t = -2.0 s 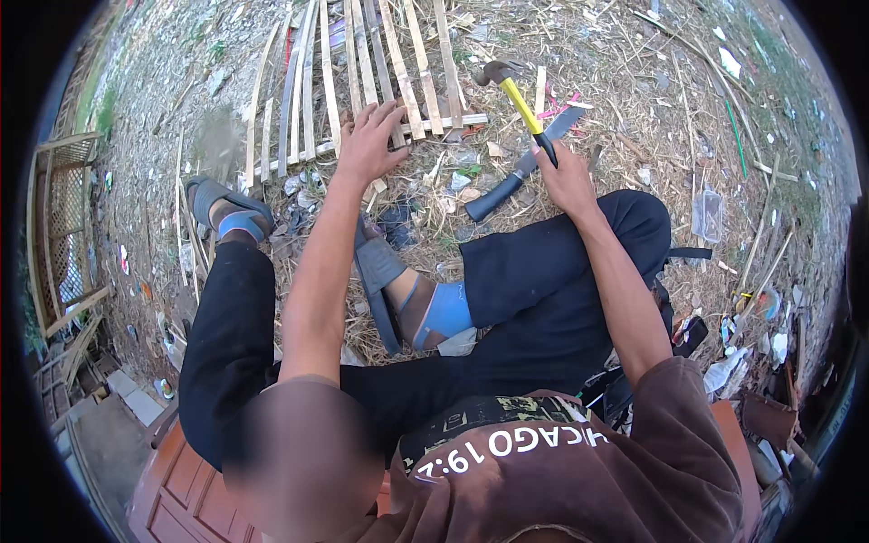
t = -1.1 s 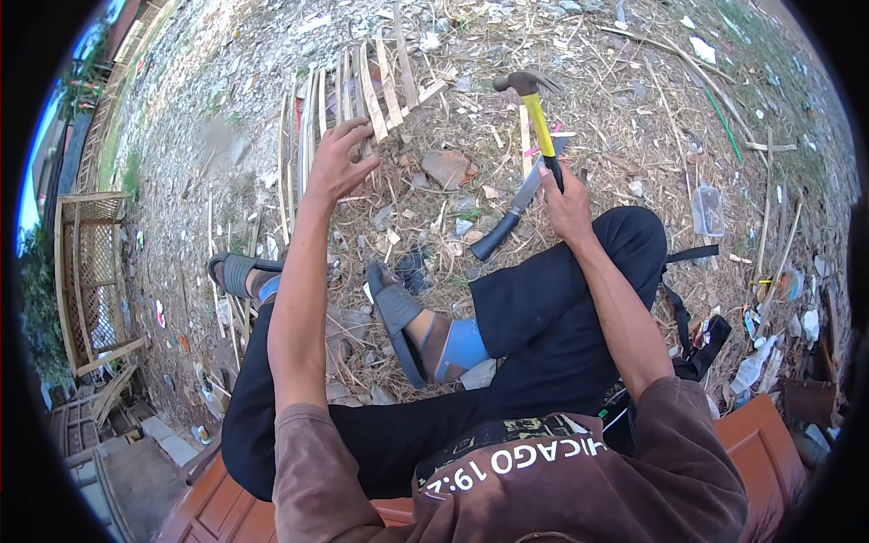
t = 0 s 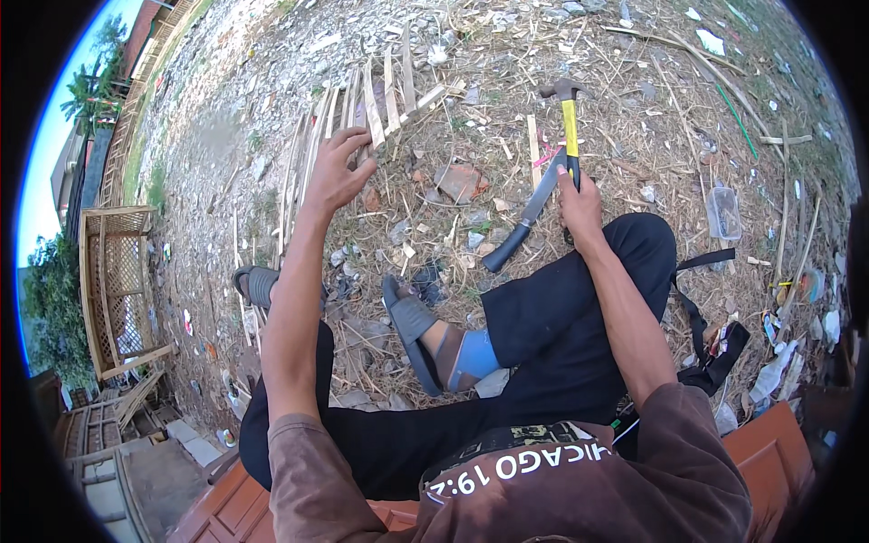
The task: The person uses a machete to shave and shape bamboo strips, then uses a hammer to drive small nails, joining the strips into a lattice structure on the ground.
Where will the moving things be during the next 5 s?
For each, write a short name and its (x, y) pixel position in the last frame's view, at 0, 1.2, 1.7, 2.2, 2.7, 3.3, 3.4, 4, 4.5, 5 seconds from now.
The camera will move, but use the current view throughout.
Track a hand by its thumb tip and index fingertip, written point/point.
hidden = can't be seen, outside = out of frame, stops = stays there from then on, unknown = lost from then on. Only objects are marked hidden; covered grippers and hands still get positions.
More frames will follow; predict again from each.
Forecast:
yellow and black claw hammer: (572, 147) (567, 150) (566, 149) (567, 151) (563, 152) (554, 150) (562, 144) (598, 146) (597, 154) (597, 154)
bamboo slat lattice panel: (346, 122) (377, 155) (378, 153) (378, 154) (378, 156) (377, 149) (379, 140) stops
long tan bamboo strip: (783, 217) (783, 217) (783, 217) (783, 217) (783, 217) (783, 217) (783, 217) (783, 217) (789, 209) (793, 191)
left hand: (369, 161)/(367, 137) (434, 221)/(428, 180) (437, 223)/(429, 177) (442, 219)/(433, 175) (443, 220)/(434, 178) (435, 222)/(439, 175) (437, 220)/(442, 171) (323, 200)/(322, 175) (236, 245)/(235, 224) (223, 244)/(221, 226)
right hand: (561, 171)/(557, 184) (556, 174)/(555, 183) (555, 173)/(556, 184) (557, 172)/(559, 183) (553, 174)/(556, 183) (547, 179)/(551, 184) (557, 177)/(563, 180) (594, 176)/(614, 160) (769, 274)/(783, 275) (772, 237)/(772, 250)

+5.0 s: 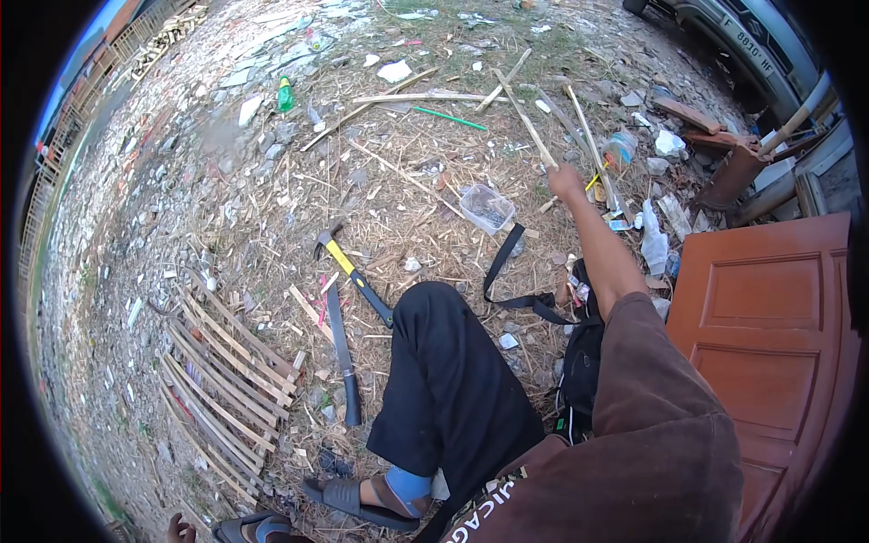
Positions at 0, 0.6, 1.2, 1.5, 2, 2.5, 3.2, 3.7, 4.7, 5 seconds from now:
long tan bamboo strip: (525, 119) (275, 186) (386, 138) (541, 142) (528, 167) stops
pale narrow bamboo strip: (591, 143) (591, 143) (591, 143) (591, 143) (591, 143) (591, 143) (581, 135) (560, 107) (537, 158) (537, 158)
split gray-brown bamboo strip: (563, 119) (563, 119) (563, 119) (563, 119) (563, 119) (563, 119) (563, 119) (563, 119) (575, 141) (566, 143)
left hand: (192, 533)/(178, 519) (222, 511)/(204, 490) (275, 530)/(259, 514) outside (255, 539)/(247, 534) (248, 522)/(240, 518) (238, 499)/(231, 493) (246, 514)/(238, 508) (236, 521)/(227, 513) (235, 529)/(226, 521)
right hand: (545, 166)/(557, 172) (366, 290)/(370, 292) (463, 220)/(469, 216) (572, 211)/(582, 206) (499, 157)/(507, 134) (408, 154)/(410, 136) (599, 191)/(612, 190) (577, 155)/(575, 164) (608, 212)/(621, 201) (595, 203)/(602, 197)

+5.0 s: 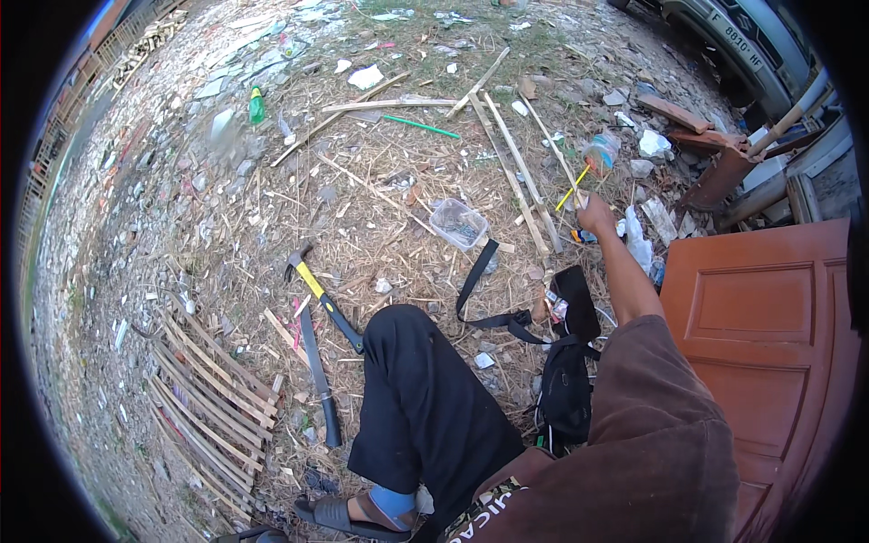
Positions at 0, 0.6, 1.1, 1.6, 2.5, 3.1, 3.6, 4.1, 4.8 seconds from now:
split gray-brown bamboo strip: (553, 147) (359, 165) (202, 488) (189, 482) (195, 466) (203, 445) hidden hidden outside
left hand: (233, 540)/(224, 532) (197, 511)/(193, 500) (162, 498)/(163, 485) (188, 494)/(183, 490) (197, 497)/(186, 482) (201, 499)/(184, 483) unknown
right hand: (583, 210)/(591, 203) (431, 297)/(427, 311) (336, 496)/(344, 493) (175, 490)/(158, 456) (135, 490)/(128, 475) (129, 453)/(121, 439) (279, 408)/(280, 405) (314, 418)/(314, 413) (347, 415)/(348, 414)

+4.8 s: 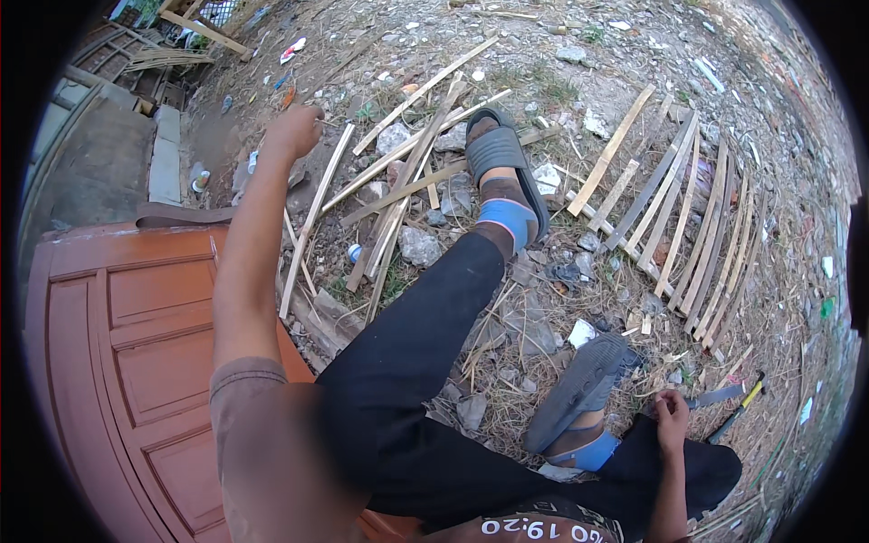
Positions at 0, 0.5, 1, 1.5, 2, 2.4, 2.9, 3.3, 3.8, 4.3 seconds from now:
wide pale bamboo strip: (424, 90) (430, 83) (403, 94) (385, 134) (554, 39) (656, 100) (678, 139) (698, 159) (712, 196) (752, 236)
left hand: (316, 129)/(317, 116) (373, 141)/(366, 132) (359, 153)/(356, 147) (311, 202)/(311, 215) (349, 200)/(354, 214) (433, 203)/(431, 213) (568, 167)/(581, 217) (667, 193)/(672, 238) (704, 290)/(694, 286) (718, 334)/(712, 322)
right hand: (660, 398)/(658, 398) (651, 418)/(650, 415) (649, 412)/(648, 410) (638, 407)/(639, 401) (638, 401)/(639, 397) stops

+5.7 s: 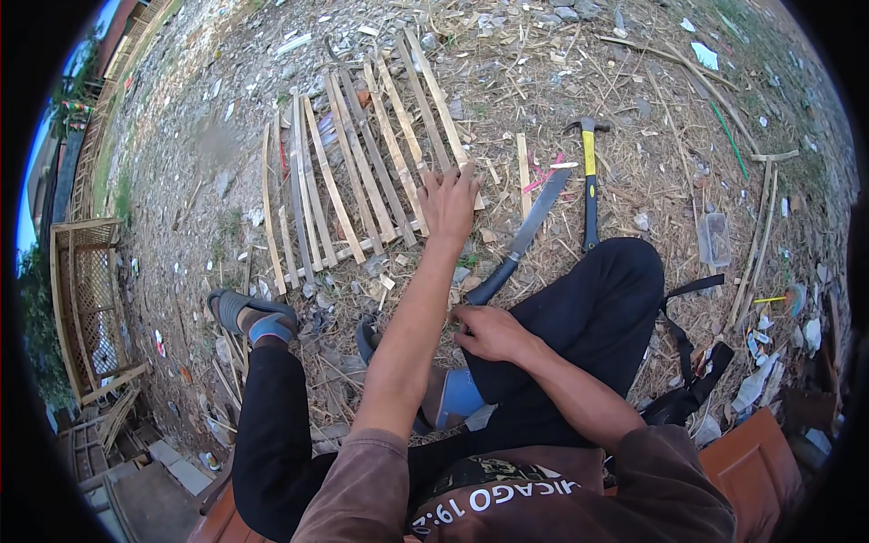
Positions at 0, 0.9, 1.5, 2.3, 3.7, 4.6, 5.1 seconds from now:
left hand: (477, 181)/(470, 163) (494, 199)/(465, 163) (494, 201)/(466, 161) (496, 205)/(460, 159) (491, 210)/(459, 160) (488, 204)/(459, 150) (312, 238)/(315, 231)
right hand: (458, 336)/(457, 319) (457, 339)/(457, 322) (457, 340)/(455, 319) (456, 339)/(456, 321) (457, 339)/(458, 320) (462, 330)/(460, 313) (733, 231)/(735, 224)

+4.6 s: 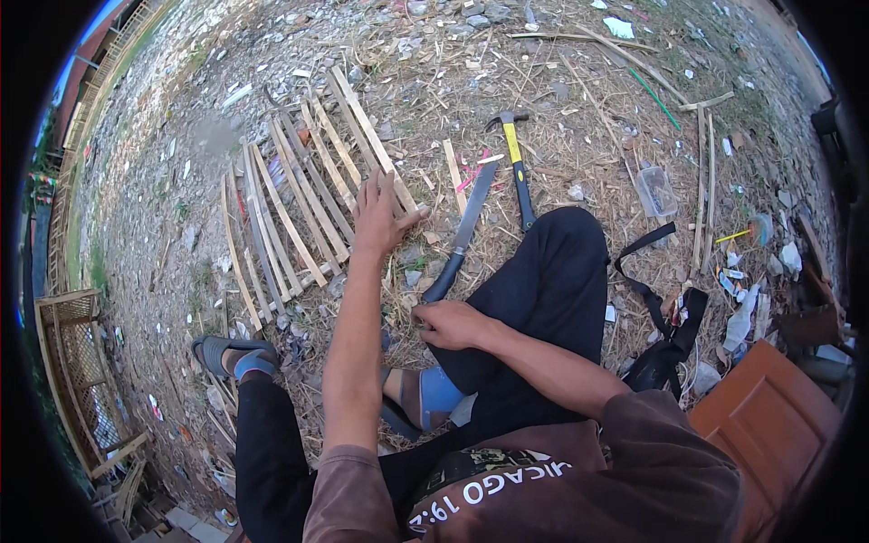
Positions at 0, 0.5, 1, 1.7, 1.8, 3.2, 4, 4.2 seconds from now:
small metal nail: hidden hidden hidden hidden hidden (436, 220) (406, 208) (408, 209)
left hand: (422, 214)/(387, 172) (274, 280)/(276, 273) (259, 294)/(262, 286) (260, 299)/(262, 290) (261, 299)/(264, 289) (437, 226)/(431, 213) (405, 206)/(401, 204) (407, 208)/(403, 207)
right hand: (423, 334)/(418, 319) (668, 177)/(670, 171) (641, 187)/(639, 177) (635, 192)/(634, 186) (636, 193)/(636, 187) (439, 227)/(439, 220) (504, 195)/(515, 175) (509, 192)/(521, 171)

